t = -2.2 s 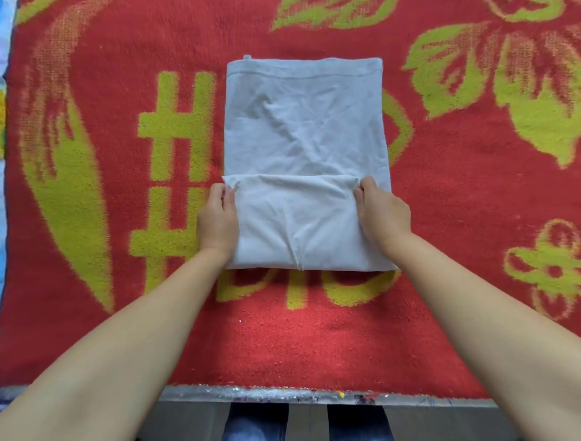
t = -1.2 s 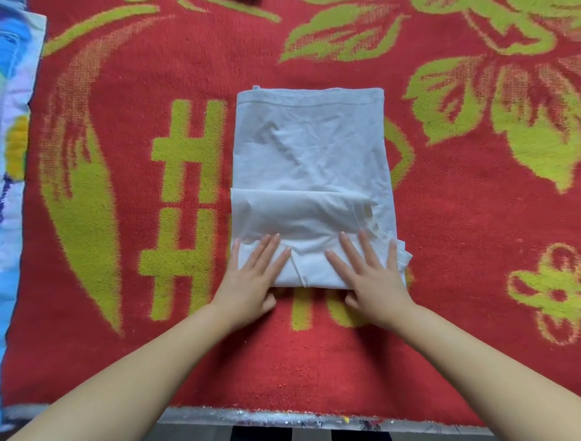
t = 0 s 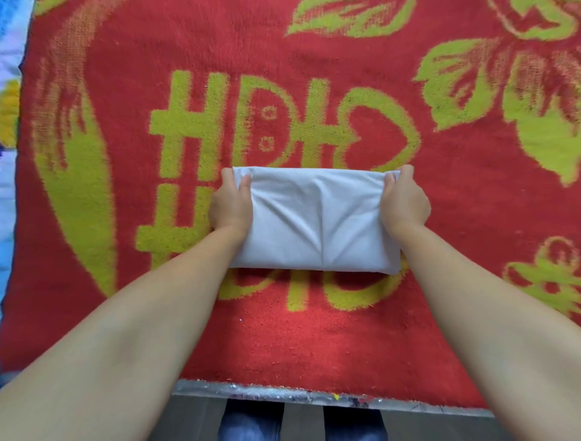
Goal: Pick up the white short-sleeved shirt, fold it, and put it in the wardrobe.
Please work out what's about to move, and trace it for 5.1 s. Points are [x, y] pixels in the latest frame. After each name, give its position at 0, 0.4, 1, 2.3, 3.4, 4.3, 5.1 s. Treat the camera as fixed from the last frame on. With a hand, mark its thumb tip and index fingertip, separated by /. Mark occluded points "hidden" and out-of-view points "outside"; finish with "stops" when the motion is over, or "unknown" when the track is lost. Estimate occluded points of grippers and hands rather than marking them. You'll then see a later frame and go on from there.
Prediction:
white short-sleeved shirt: [316, 220] [317, 218] [312, 156] hidden outside outside outside
left hand: [244, 174]/[232, 180] [274, 288]/[296, 239] [217, 171]/[277, 103] unknown
right hand: [392, 173]/[400, 174] [338, 286]/[316, 237] [372, 195]/[335, 115] unknown

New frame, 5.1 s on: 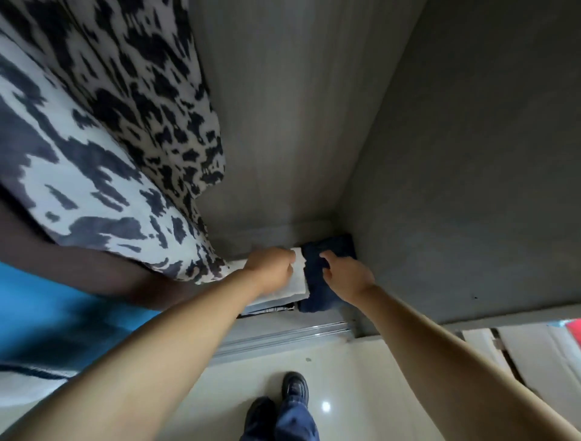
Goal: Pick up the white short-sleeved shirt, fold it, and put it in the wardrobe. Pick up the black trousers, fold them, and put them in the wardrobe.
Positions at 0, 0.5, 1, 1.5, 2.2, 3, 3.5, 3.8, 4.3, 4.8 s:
left hand: [287, 261]/[291, 259] [457, 351]/[454, 352] outside outside outside outside outside outside outside outside
right hand: [324, 264]/[321, 249] [520, 392]/[513, 384] outside outside outside outside outside outside outside outside

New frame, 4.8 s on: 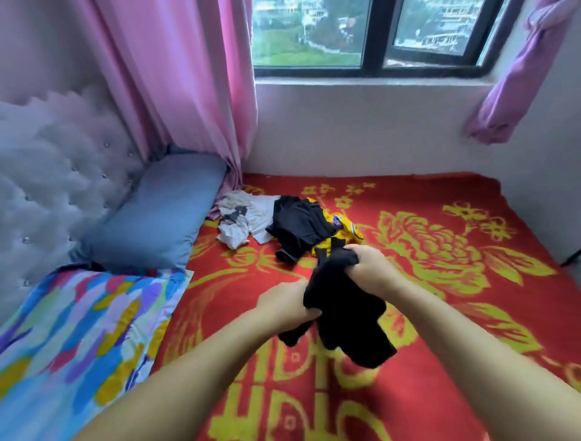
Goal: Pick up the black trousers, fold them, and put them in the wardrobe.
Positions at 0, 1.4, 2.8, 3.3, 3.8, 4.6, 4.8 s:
black long-sleeved garment: [347, 309] [416, 327] [379, 365] [392, 339] [365, 328] [368, 307] [360, 276]
left hand: [320, 306]/[309, 292] [349, 329]/[351, 311] [371, 244]/[378, 208] [299, 221]/[317, 242] [310, 140]/[286, 197] [298, 174]/[292, 215] [340, 138]/[352, 170]
right hand: [346, 265]/[333, 263] [470, 142]/[423, 141] [367, 222]/[350, 217] [532, 239]/[501, 249] [516, 212]/outside [475, 207]/[485, 240] [433, 137]/[431, 195]

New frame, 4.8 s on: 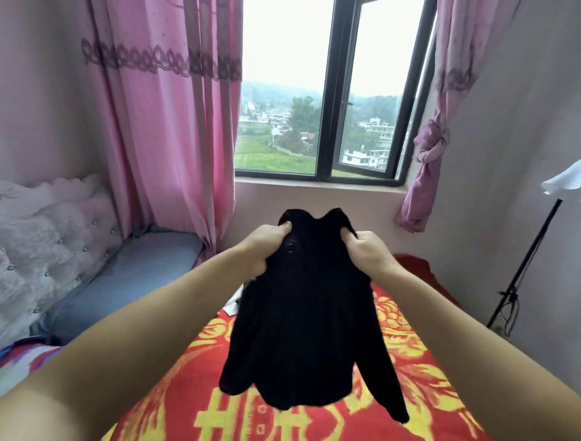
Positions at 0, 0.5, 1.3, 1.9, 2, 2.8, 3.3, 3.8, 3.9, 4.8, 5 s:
black long-sleeved garment: [310, 314] [308, 348] [317, 315] outside outside [287, 437] [286, 436] outside outside stops
left hand: [294, 225]/[300, 241] [313, 275]/[330, 233] [292, 229]/[294, 230] outside outside outside outside outside outside/[286, 436] outside outside
right hand: [338, 226]/[340, 255] [316, 257]/[297, 246] [355, 284]/[357, 270] outside outside outside outside outside [360, 420]/[363, 416] [319, 359]/[317, 354] [315, 376]/[321, 376]

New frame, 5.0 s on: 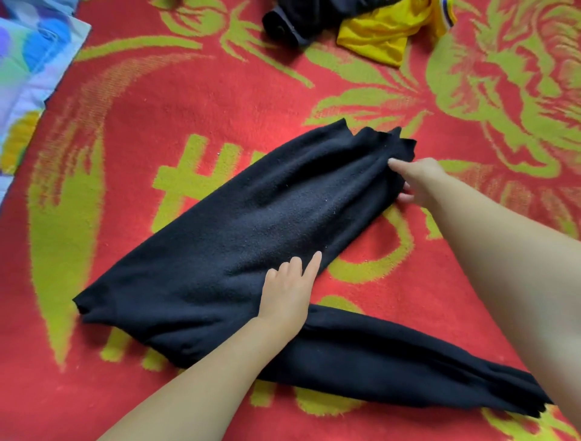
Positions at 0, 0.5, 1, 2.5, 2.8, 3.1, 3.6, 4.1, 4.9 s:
black long-sleeved garment: [265, 250] [278, 261] [276, 257] [273, 242] [285, 311] [302, 262] [307, 253] [313, 242] [320, 254]
left hand: [289, 305]/[310, 256] [319, 330]/[326, 287] [260, 358]/[287, 326] [150, 310]/[157, 310] outside [213, 295]/[226, 315] [242, 362]/[279, 314] [236, 307]/[290, 282] [277, 210]/[272, 208]
right hand: [384, 164]/[394, 165] [448, 240]/[456, 229] [456, 391]/[444, 388] [228, 324]/[210, 299] [326, 423]/[276, 400] [319, 352]/[327, 320] [342, 324]/[367, 280] [325, 333]/[303, 278] [389, 222]/[425, 222]

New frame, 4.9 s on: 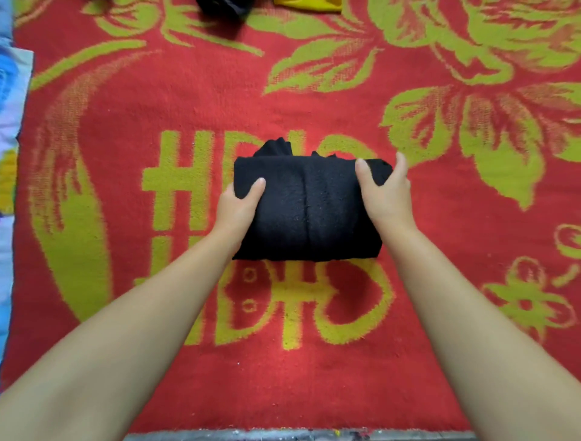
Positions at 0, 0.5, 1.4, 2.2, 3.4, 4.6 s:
black long-sleeved garment: [309, 207] [310, 200] [317, 201] [312, 178] hidden outside
left hand: [260, 179]/[256, 180] [241, 175]/[237, 186] [239, 223]/[231, 226] [274, 210]/[299, 175] unknown
right hand: [360, 161]/[394, 154] [369, 171]/[377, 167] [401, 216]/[397, 213] [340, 212]/[316, 173] unknown

